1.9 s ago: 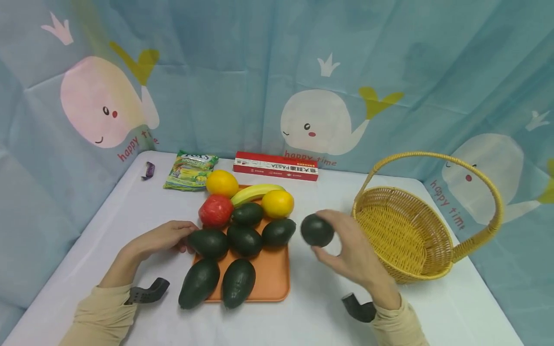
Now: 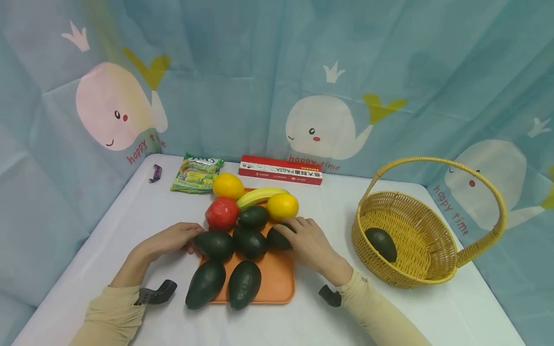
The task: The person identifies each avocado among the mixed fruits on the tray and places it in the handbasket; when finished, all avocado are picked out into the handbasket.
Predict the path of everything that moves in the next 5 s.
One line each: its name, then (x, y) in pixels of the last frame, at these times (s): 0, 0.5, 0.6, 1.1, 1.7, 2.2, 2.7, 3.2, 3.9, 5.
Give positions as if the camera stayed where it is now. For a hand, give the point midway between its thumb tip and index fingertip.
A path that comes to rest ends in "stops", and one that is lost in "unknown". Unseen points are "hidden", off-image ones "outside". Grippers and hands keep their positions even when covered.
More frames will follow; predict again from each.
dark green avocado: (281, 236) (392, 219) (406, 225) (402, 248) (405, 251) (415, 261) stops
dark green avocado: (244, 284) (244, 284) (244, 284) (244, 284) (244, 284) (242, 285) (249, 289) (290, 252) (376, 226) (394, 245)
right hand: (274, 241) (391, 221) (405, 226) (401, 247) (367, 232) (248, 296) (241, 299) (283, 257) (371, 223) (365, 230)

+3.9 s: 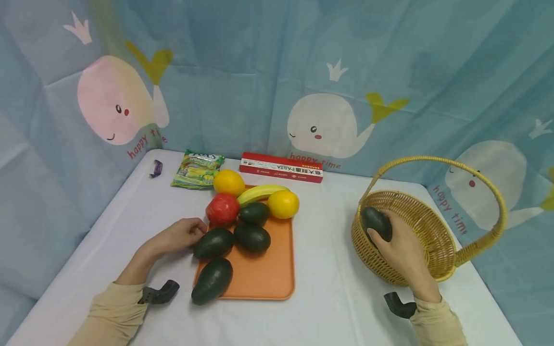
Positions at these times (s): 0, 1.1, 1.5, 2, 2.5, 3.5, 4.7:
dark green avocado: (377, 224) (396, 244) (406, 254) stops
dark green avocado: (212, 280) (212, 280) (212, 280) (212, 281) (235, 280) (361, 218) (380, 233)
right hand: (371, 221) (366, 228) (275, 261) (208, 313) (223, 302) (357, 220) (376, 232)

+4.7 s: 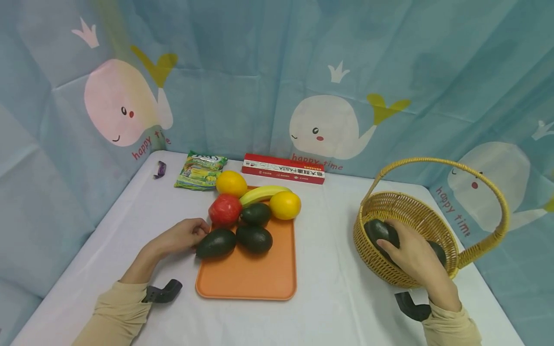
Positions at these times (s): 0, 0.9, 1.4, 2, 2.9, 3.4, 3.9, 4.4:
dark green avocado: (382, 234) (390, 224) stops
dark green avocado: (254, 238) (254, 238) (252, 239) (256, 253) (390, 219) (383, 228) (377, 224) (375, 226)
right hand: (378, 233) (350, 231) (246, 252) (255, 260) (384, 219) (381, 225) (374, 221) (372, 221)

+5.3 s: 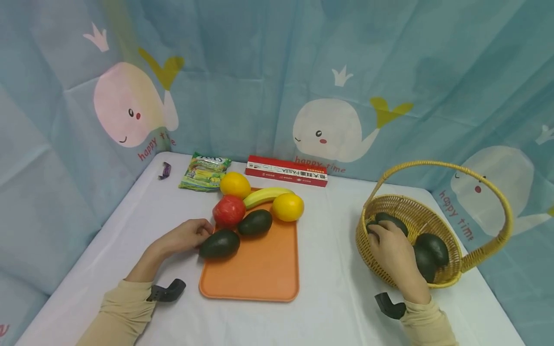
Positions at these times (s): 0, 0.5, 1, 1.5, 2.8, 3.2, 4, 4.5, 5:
dark green avocado: (255, 223) (255, 223) (262, 227) (273, 240) (391, 232) (398, 237) stops
right hand: (366, 232) (271, 227) (247, 236) (261, 246) (383, 228) (392, 237) (341, 228) (238, 240) (215, 260)

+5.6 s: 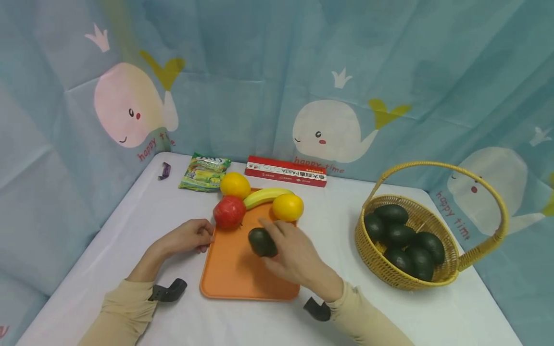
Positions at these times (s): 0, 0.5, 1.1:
dark green avocado: (263, 242) (382, 218) (379, 233)
right hand: (256, 241) (378, 215) (377, 232)

